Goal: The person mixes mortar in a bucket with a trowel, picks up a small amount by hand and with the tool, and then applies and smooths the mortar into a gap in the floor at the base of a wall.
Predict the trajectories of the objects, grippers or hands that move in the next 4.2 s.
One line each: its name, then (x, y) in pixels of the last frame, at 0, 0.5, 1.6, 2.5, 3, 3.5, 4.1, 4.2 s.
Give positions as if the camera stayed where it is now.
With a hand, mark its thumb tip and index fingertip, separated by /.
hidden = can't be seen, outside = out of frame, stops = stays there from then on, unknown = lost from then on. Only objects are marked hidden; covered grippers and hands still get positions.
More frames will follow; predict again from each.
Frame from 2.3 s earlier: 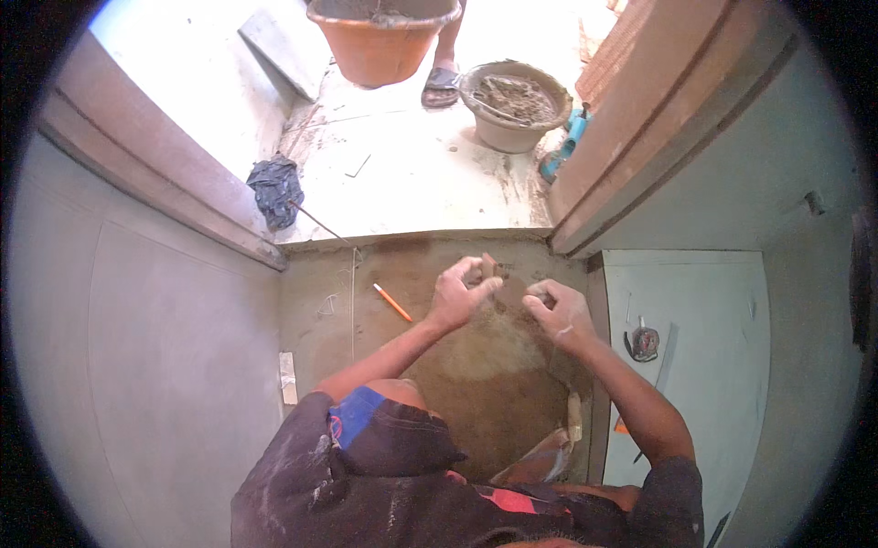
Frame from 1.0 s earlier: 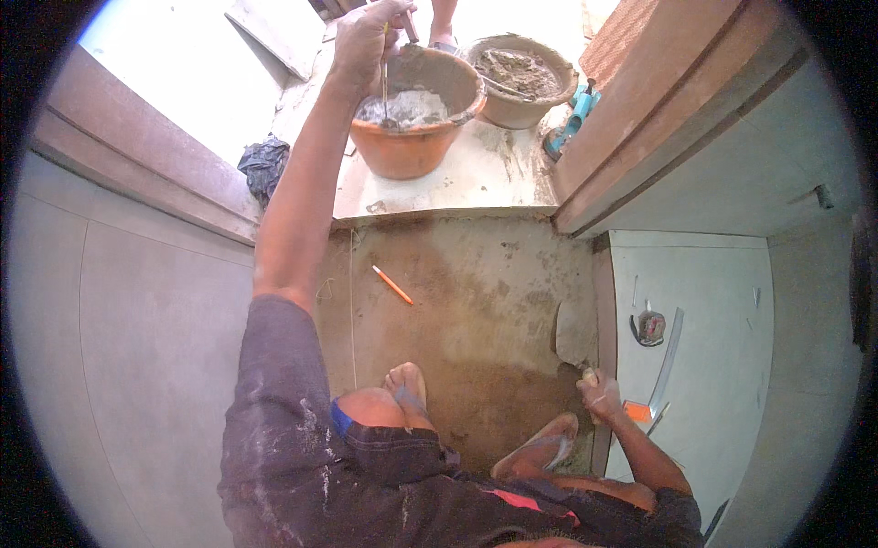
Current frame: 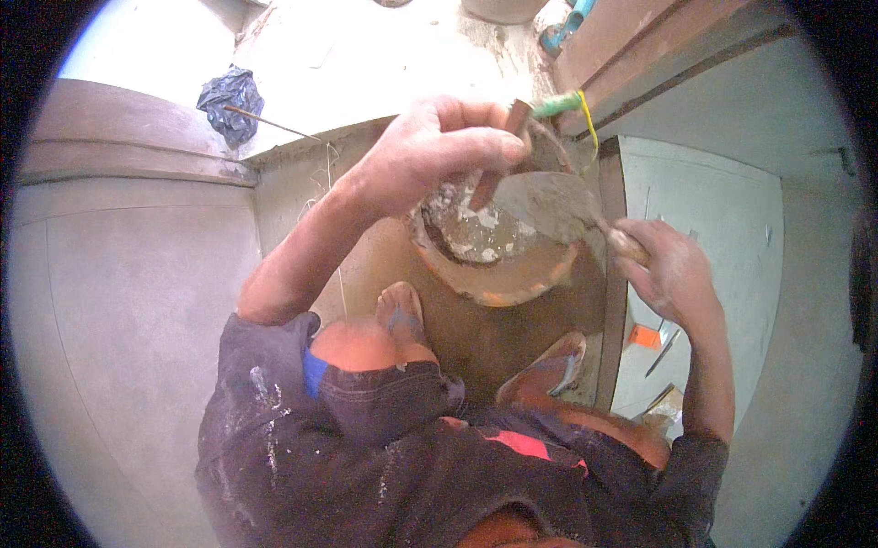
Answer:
orange mortar bucket with yellow-green handle: (494, 226) (466, 210) stops
wooden-handled trowel: (579, 219) (490, 208) (478, 192) (481, 176) (474, 199) (497, 205) (478, 194) (477, 202)
small reddish-brown tile piece: (499, 155) (425, 129) (429, 123) stops
left hand: (506, 145)/(515, 150) (431, 121)/(438, 119) (431, 116)/(435, 115) (435, 120)/(429, 113) stops
right hand: (629, 259)/(629, 225) (515, 228)/(519, 229) (514, 225)/(517, 217) (541, 192)/(547, 186) (523, 231)/(522, 215) (544, 226)/(545, 212) (524, 222)/(527, 216) (526, 234)/(528, 227)

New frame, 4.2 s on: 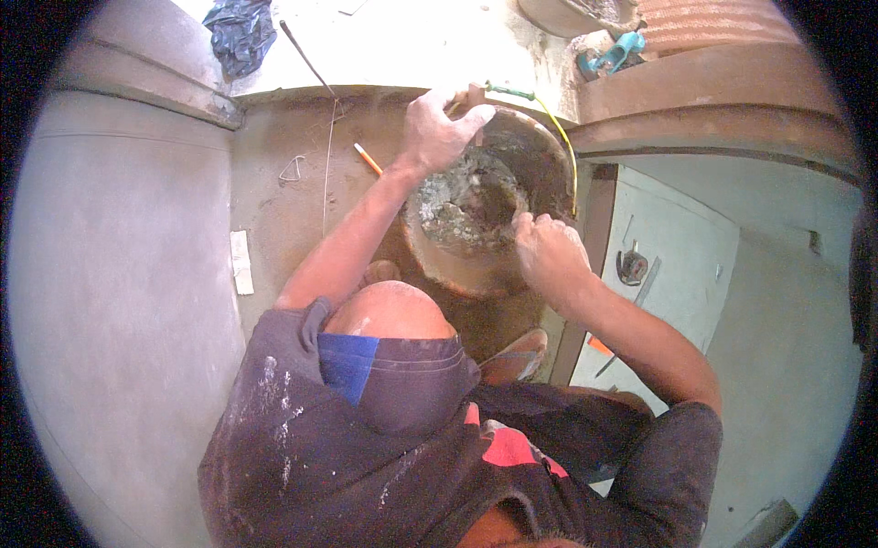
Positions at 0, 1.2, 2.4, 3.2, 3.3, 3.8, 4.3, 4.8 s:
wooden-handled trowel: (509, 205) (488, 227) (518, 181) (528, 191) (545, 185) (503, 216) (537, 217) (549, 213)
right hand: (534, 240)/(536, 233) (517, 222)/(503, 234) (546, 211)/(547, 202) (564, 230)/(570, 205) (578, 230)/(584, 204) (517, 241)/(527, 237) (582, 266)/(574, 233) (593, 277)/(594, 241)

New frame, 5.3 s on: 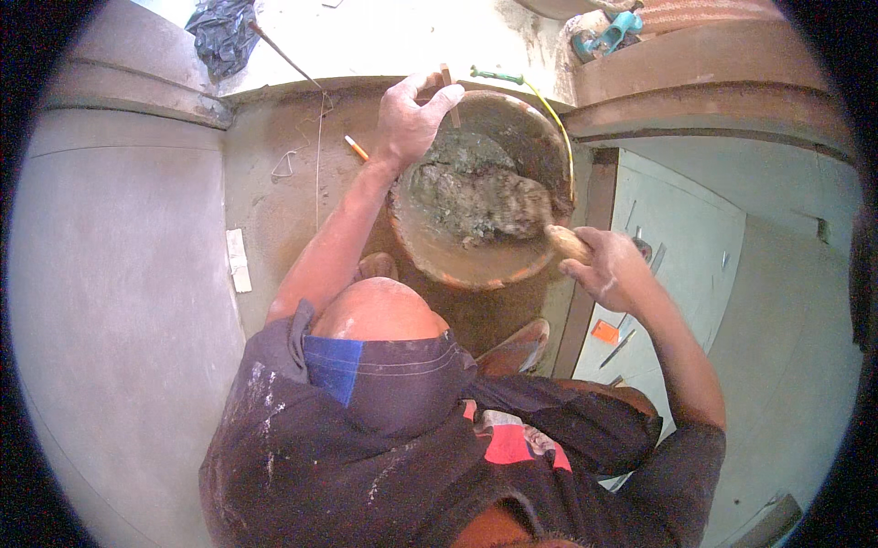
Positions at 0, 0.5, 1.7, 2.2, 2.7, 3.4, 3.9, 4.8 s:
orange mortar bucket with yellow-green handle: (480, 190) (482, 191) (507, 193) stops
wooden-handled trowel: (535, 222) (497, 235) (580, 213) (577, 205) (568, 196) (541, 236) (554, 256) (554, 256)
small reddish-brown tile piece: (450, 95) (452, 93) (464, 119) (498, 136) (499, 115) (469, 86) (571, 73) (700, 221)
left hand: (459, 90)/(455, 81) (458, 87)/(455, 82) (453, 105)/(463, 110) (480, 121)/(487, 116) (471, 106)/(491, 99) (439, 78)/(455, 73) (557, 91)/(565, 69) (690, 230)/(696, 208)
right hand: (570, 269)/(582, 245) (535, 282)/(537, 250) (610, 288)/(611, 252) (588, 274)/(608, 240) (580, 276)/(597, 248) (556, 284)/(567, 249) (650, 402)/(649, 394) (410, 438)/(410, 439)

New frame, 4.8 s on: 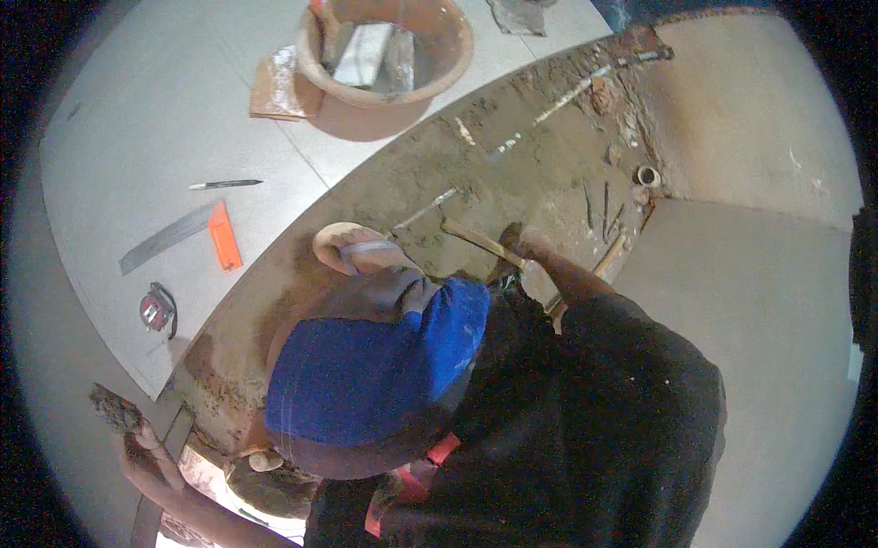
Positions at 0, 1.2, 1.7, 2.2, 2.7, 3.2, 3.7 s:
small reddish-brown tile piece: (117, 408) (172, 225) (115, 289) (165, 410) (189, 459) (192, 465) (216, 478)
green-handled putty knife: hidden hidden hidden hidden (190, 392) (191, 403) (203, 412)
left hand: (136, 422)/(119, 413) (146, 243)/(165, 221) (105, 326)/(115, 288) (164, 432)/(163, 410) (194, 473)/(188, 460) (198, 478)/(196, 468) (222, 494)/(217, 481)
right hand: (512, 241)/(514, 235) (479, 274)/(481, 266) (486, 267)/(488, 259) (417, 235)/(412, 219) (204, 377)/(175, 382) (209, 403)/(184, 390) (216, 417)/(196, 405)

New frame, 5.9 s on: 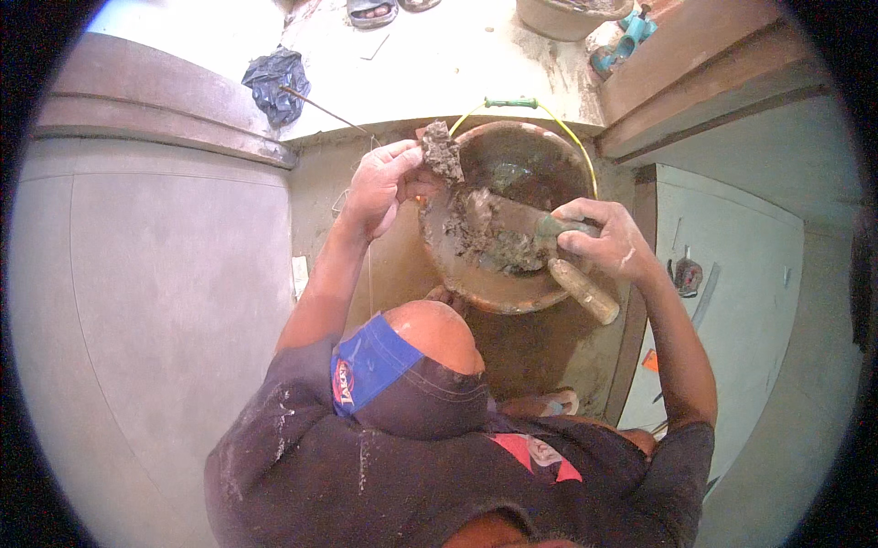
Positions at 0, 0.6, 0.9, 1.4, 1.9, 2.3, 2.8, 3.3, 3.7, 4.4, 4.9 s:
orange mortar bucket with yellow-green handle: (508, 216) (508, 216) (508, 216) (508, 216) (508, 216) (508, 216) (508, 216) (508, 216) (508, 216) (477, 201) (479, 57)
small reddish-brown tile piece: (440, 152) (499, 164) (510, 162) (514, 155) (527, 160) (536, 156) (519, 125) (531, 153) (443, 127) (366, 164) (364, 170)
green-handled putty knife: (532, 221) (551, 190) (556, 193) (564, 196) (565, 184) (562, 186) (599, 197) (568, 201) (570, 107) (582, 65) hidden
left hand: (420, 151)/(439, 152) (470, 157)/(486, 151) (483, 154)/(498, 140) (483, 147)/(502, 137) (500, 149)/(521, 141) (511, 148)/(533, 141) (487, 123)/(510, 117) (505, 140)/(524, 133) (412, 124)/(443, 116) (337, 164)/(362, 139) (341, 181)/(361, 151)
right hand: (566, 242)/(559, 221) (562, 223)/(570, 197) (566, 228)/(579, 206) (575, 234)/(589, 213) (570, 223)/(588, 194) (560, 229)/(579, 200) (594, 230)/(609, 208) (591, 225)/(567, 218) (572, 141)/(581, 129) (555, 130)/(576, 137) outside

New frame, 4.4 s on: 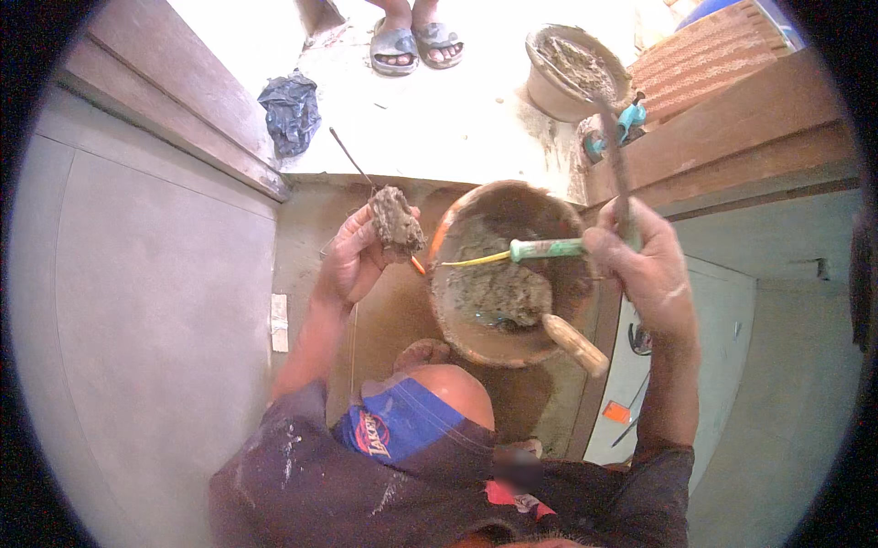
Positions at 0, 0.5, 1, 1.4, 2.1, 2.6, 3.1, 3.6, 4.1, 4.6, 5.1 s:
orange mortar bucket with yellow-green handle: (510, 274) (522, 146) (507, 121) (500, 122) stops
small reddish-brown tile piece: (397, 222) (395, 228) (447, 218) (504, 227) (589, 268) (587, 242) (597, 241) (601, 239) (606, 238) stops
green-handled putty knife: (620, 185) outside (639, 26) (642, 203) (669, 350) (650, 376) (645, 392) (643, 392) (639, 395) stops
left hand: (371, 218)/(394, 196) (376, 236)/(390, 208) (421, 228)/(433, 202) (475, 236)/(492, 210) (578, 275)/(580, 252) (593, 254)/(590, 237) (598, 249)/(593, 233) (602, 248)/(597, 231) stops
right hand: (593, 231)/(604, 237) (613, 19)/(614, 30) (614, 40)/(615, 37) (609, 234)/(607, 228) (644, 351)/(642, 347) (625, 378)/(625, 376) (622, 392)/(621, 390) (621, 392)/(620, 392) (618, 394)/(616, 394) stops

